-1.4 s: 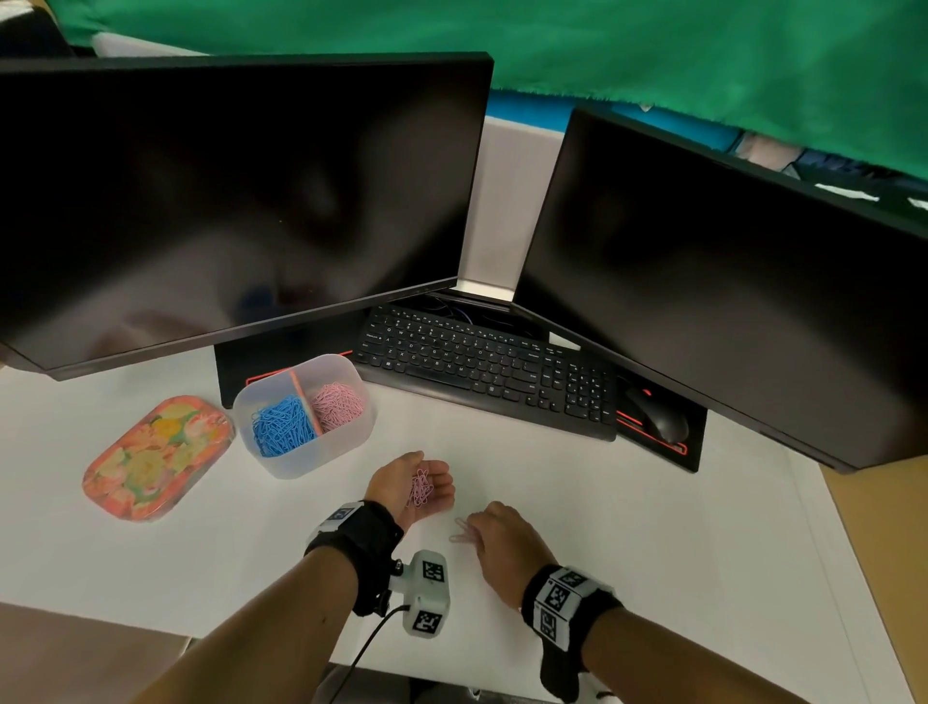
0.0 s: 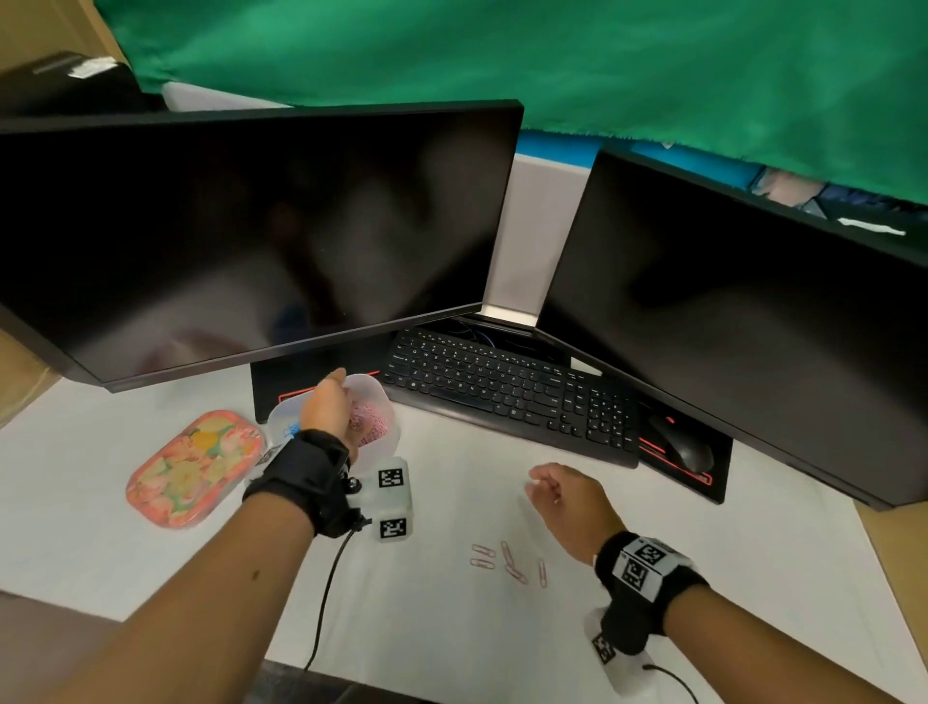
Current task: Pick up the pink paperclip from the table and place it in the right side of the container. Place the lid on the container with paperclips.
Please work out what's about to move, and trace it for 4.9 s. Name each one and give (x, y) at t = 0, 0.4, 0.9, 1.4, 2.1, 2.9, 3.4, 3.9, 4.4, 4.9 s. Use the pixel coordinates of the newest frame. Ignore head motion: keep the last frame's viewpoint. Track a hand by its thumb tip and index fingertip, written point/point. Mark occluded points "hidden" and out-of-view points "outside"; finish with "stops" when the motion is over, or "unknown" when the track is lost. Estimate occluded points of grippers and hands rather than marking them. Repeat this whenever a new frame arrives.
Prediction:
small bunch of pink paperclips: (496, 559) (496, 559) (496, 559) (502, 553) (492, 530) (480, 502) (440, 489) (433, 502) (345, 421) hidden
left hand: (346, 377)/(354, 384) (456, 477)/(466, 473) (480, 553)/(488, 555) (492, 553)/(502, 526) (500, 543)/(495, 524) (476, 465)/(495, 492) (443, 464)/(469, 481) (438, 477)/(462, 490) (345, 396)/(378, 402) (297, 384)/(312, 381)
right hand: (530, 483)/(527, 473) (549, 581)/(560, 581) (515, 560)/(518, 567) (519, 546)/(513, 551) (496, 551)/(499, 546) (489, 493)/(488, 503) (515, 552)/(509, 553) (503, 521)/(483, 517) (467, 442)/(457, 436) (441, 439)/(433, 433)

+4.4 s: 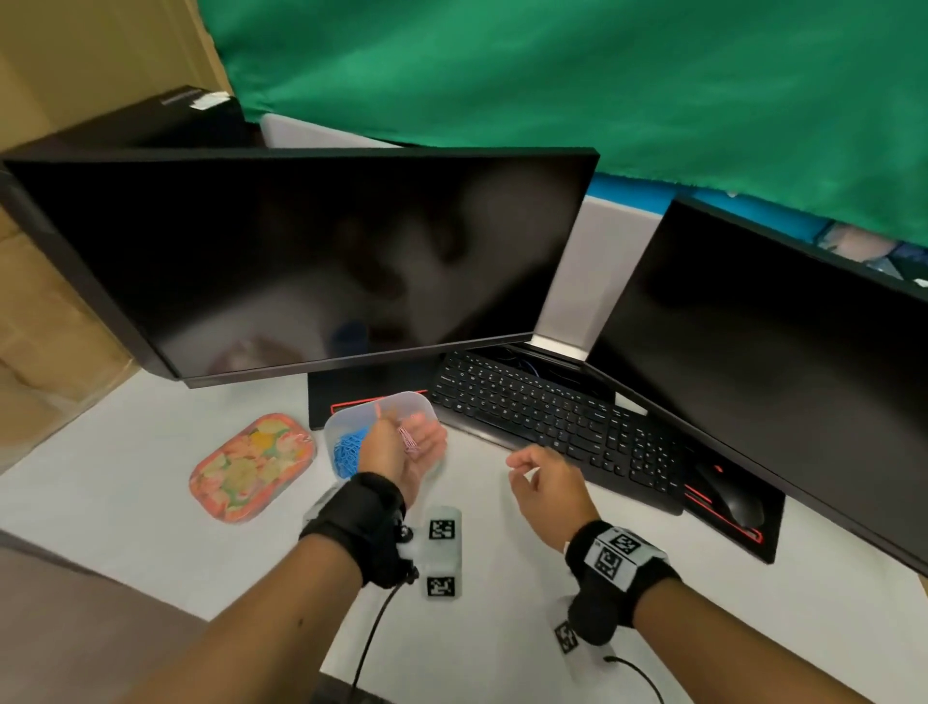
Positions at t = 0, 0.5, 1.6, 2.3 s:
colorful floral lid with orange rim: (252, 466) (252, 466) (394, 426) (398, 428)
left hand: (402, 413)/(432, 421) (360, 397)/(374, 396) (379, 475)/(379, 388) (386, 480)/(381, 392)
right hand: (516, 471)/(506, 463) (490, 465)/(482, 457) (442, 418)/(429, 434) (440, 425)/(435, 420)

